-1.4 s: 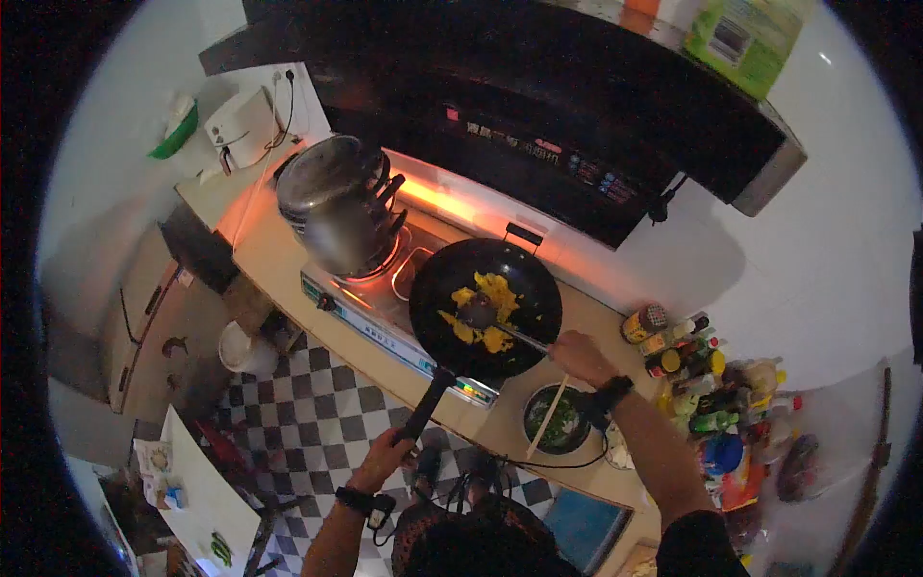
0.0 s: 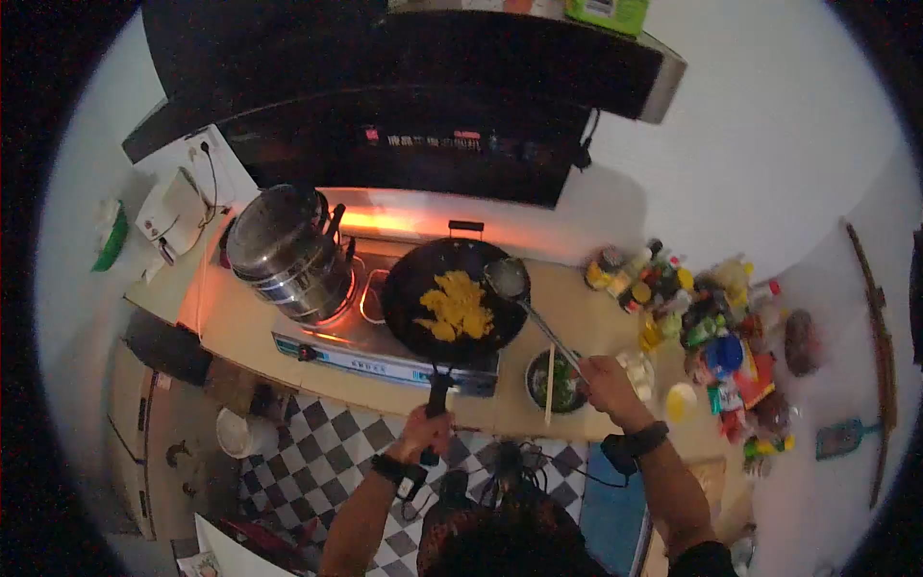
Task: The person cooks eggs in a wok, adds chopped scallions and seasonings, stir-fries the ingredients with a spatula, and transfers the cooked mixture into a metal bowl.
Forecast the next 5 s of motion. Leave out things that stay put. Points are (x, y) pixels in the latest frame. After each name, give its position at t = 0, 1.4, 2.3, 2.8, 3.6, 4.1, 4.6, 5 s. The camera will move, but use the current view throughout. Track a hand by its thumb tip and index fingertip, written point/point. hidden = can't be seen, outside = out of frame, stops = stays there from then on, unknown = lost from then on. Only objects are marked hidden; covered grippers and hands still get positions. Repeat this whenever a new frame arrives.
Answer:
black wok: (456, 300) (422, 371) (414, 355) (423, 339) (446, 309) stops
metal spatula: (538, 320) (571, 436) (486, 480) (529, 490) (539, 442) (519, 386) (512, 374) (562, 364)
yellow scrambled eggs: (456, 306) (431, 329) (420, 353) (428, 344) (449, 312) (449, 310) (458, 310) (472, 312)
left hand: (439, 423)/(445, 426) (372, 528)/(366, 533) (325, 474)/(344, 502) (367, 447)/(377, 464) (409, 435)/(405, 432) (416, 427)/(417, 424) (406, 459)/(399, 448) (433, 479)/(436, 473)
right hand: (586, 361)/(577, 379) (623, 521)/(623, 508) (529, 536)/(540, 518) (549, 544)/(550, 536) (559, 511)/(558, 511) (545, 458)/(544, 455) (552, 414)/(554, 397) (605, 410)/(603, 401)

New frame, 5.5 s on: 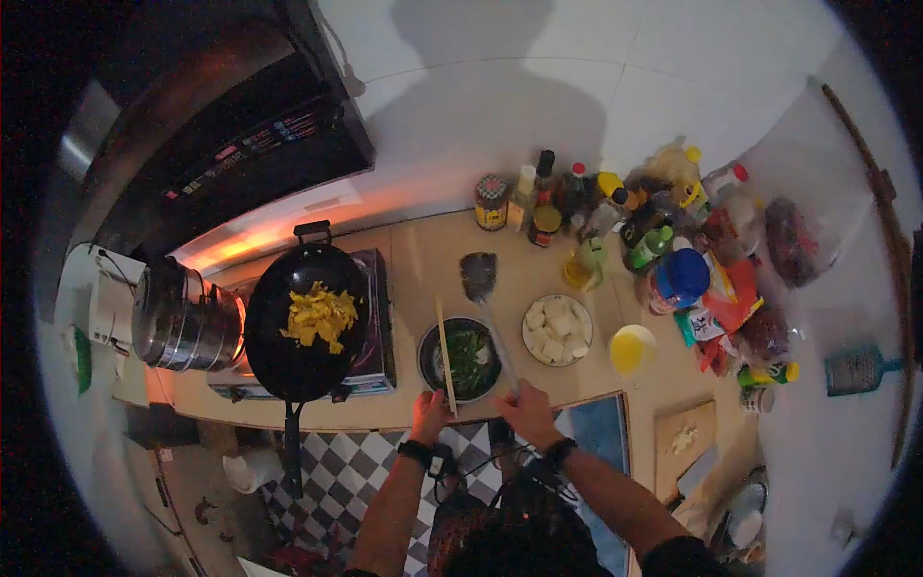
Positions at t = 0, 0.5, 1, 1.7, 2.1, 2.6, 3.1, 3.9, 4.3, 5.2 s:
metal spatula: (490, 322) (449, 315) (584, 276) (601, 338) (582, 355) (571, 321) (473, 318) (654, 411) (657, 398) hidden
metal bowl: (459, 361) (467, 359) (385, 366) (259, 295) (249, 295) (444, 377) (473, 360) stops
pair of wooden chopsticks: (446, 356) (454, 346) (537, 316) (551, 376) (535, 386) (488, 361) (468, 352) (471, 360) stops
chopped green scallions: (464, 362) (472, 358) (392, 366) (304, 314) stops
small white bowl: (632, 349) (632, 349) (632, 349) (632, 349) (632, 349) (632, 349) (632, 349) (632, 349) (632, 349) (583, 342)
left hand: (441, 390)/(444, 394) (453, 398)/(456, 401) (350, 408)/(348, 403) (253, 319)/(250, 313) (229, 313)/(224, 308) (408, 403)/(409, 407) (450, 387)/(446, 394) (432, 413)/(435, 414) (400, 458)/(399, 453) (270, 463)/(275, 457)
right hand: (496, 401)/(514, 397) (463, 381)/(473, 381) (561, 379)/(566, 378) (547, 441)/(555, 444) (532, 451)/(539, 456) (523, 424)/(530, 425) (486, 387)/(500, 385) (640, 453)/(644, 459) (646, 440)/(654, 436) (611, 364)/(605, 375)

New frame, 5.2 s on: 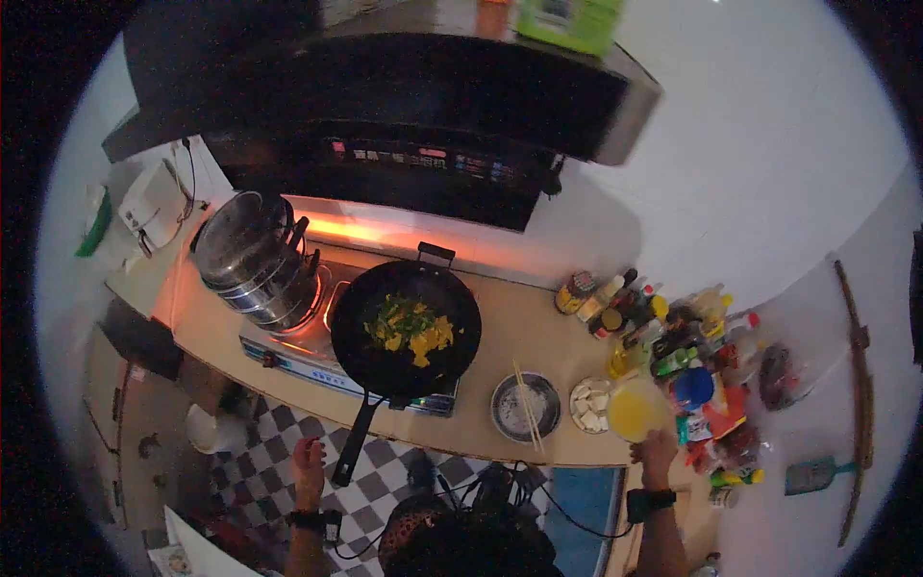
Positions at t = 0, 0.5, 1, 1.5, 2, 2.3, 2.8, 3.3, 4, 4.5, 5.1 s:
metal spatula: hidden hidden hidden hidden (647, 481) (647, 481) (647, 481) (642, 484) (659, 492) (556, 421) (506, 353)
small white bowl: (637, 410) (483, 348) (444, 274) (381, 298) (473, 365) (625, 425) (645, 427) stops
left hand: (310, 443)/(313, 439) (299, 470)/(308, 472) (322, 526)/(326, 527) (330, 519)/(334, 517) (337, 476)/(340, 480) (391, 480)/(393, 485) (399, 517)/(399, 520) (407, 460)/(418, 466) (369, 476)/(376, 479) (391, 405)/(406, 413) (357, 415)/(372, 429)
right hand: (652, 428)/(644, 436) (511, 349)/(515, 355) (457, 269)/(453, 235) (405, 297)/(378, 262) (502, 372)/(502, 385) (630, 439)/(624, 445) (644, 444)/(637, 442) (639, 519)/(647, 519) (637, 530)/(639, 532) (539, 496)/(540, 511) (507, 364)/(510, 367)

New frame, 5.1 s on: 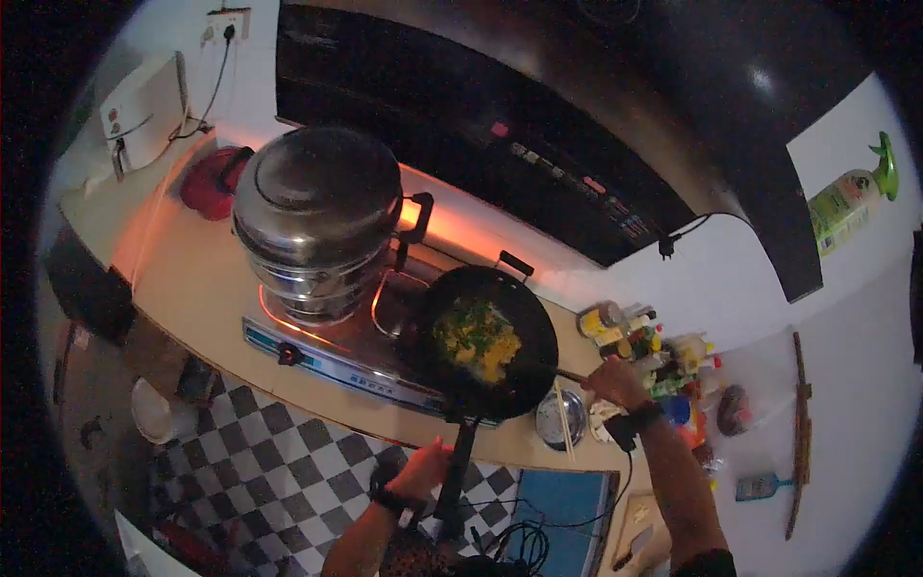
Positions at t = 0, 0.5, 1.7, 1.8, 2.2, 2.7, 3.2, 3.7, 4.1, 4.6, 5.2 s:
metal spatula: (555, 371) (552, 368) (563, 345) (550, 370) (568, 346) (537, 312) (529, 327) (526, 305) (557, 388) (535, 414) (535, 414)
chopped green scallions: (469, 329) (460, 328) (451, 349) (444, 341) (452, 319) (454, 347) (461, 364) (466, 331) (483, 343) (473, 339) (473, 339)
yellow scrambled eggs: (486, 348) (481, 341) (469, 336) (469, 337) (475, 321) (464, 333) (466, 341) (486, 330) (489, 329) (480, 317) (480, 317)
left hand: (438, 437)/(459, 453) (462, 487)/(459, 489) (481, 471)/(467, 466) (479, 472)/(464, 465) (474, 481)/(460, 467) (466, 486)/(455, 477) (464, 493)/(452, 482) (450, 491)/(443, 483) (448, 487)/(444, 477) (386, 473)/(403, 482) (487, 515)/(476, 509)
right hand: (589, 387)/(590, 390) (582, 406)/(590, 408) (616, 336)/(618, 333) (593, 370)/(596, 366) (610, 343)/(614, 340) (594, 321)/(594, 313) (589, 332)/(588, 321) (573, 331)/(569, 317) (609, 426)/(600, 405) (637, 480)/(628, 481) (667, 477)/(664, 477)

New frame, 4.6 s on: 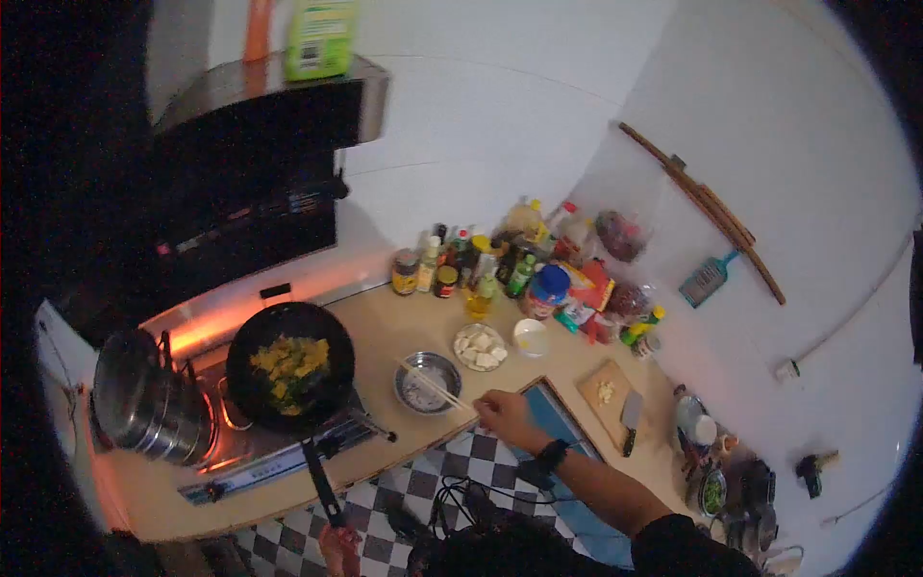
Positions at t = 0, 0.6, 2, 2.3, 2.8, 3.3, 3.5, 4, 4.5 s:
white and teal salt bag: (575, 314) (575, 314) (569, 349) (511, 355) (334, 287) (296, 278) (306, 265) (301, 272) (287, 259)
left hand: (322, 527)/(340, 525) (412, 511)/(410, 509) (601, 329)/(595, 322) (537, 353)/(520, 349) outside outside outside outside outside
right hand: (478, 405)/(479, 409) (593, 345)/(592, 346) (601, 315)/(567, 305) (551, 347)/(497, 355) (334, 315)/(327, 306) (294, 305)/(292, 297) (303, 289)/(304, 280) (309, 295)/(307, 285) (289, 280)/(291, 268)

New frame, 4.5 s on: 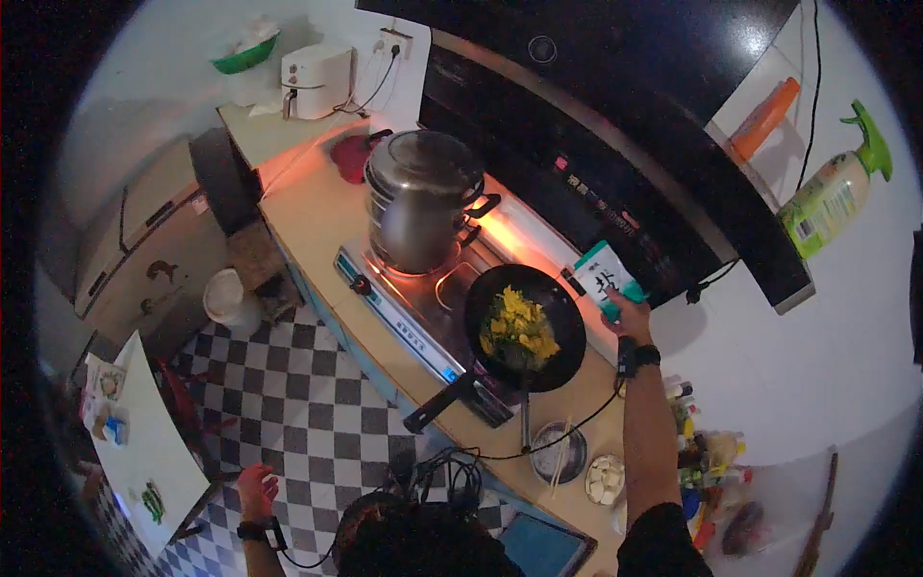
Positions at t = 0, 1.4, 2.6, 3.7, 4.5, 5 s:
white and teal salt bag: (607, 280) (611, 315) (646, 528) stops
yellow seasoning packet: hidden hidden (709, 552) (737, 516) (587, 397) (566, 310)
left hand: (254, 468)/(259, 464) (363, 408)/(366, 396) (680, 537)/(678, 529) (672, 527)/(674, 520) (477, 360)/(487, 360) (339, 426)/(343, 417)
right hand: (606, 296)/(614, 292) (625, 344)/(613, 331) (688, 548)/(686, 557) (662, 531)/(688, 513) (585, 423)/(590, 405) (574, 327)/(582, 310)

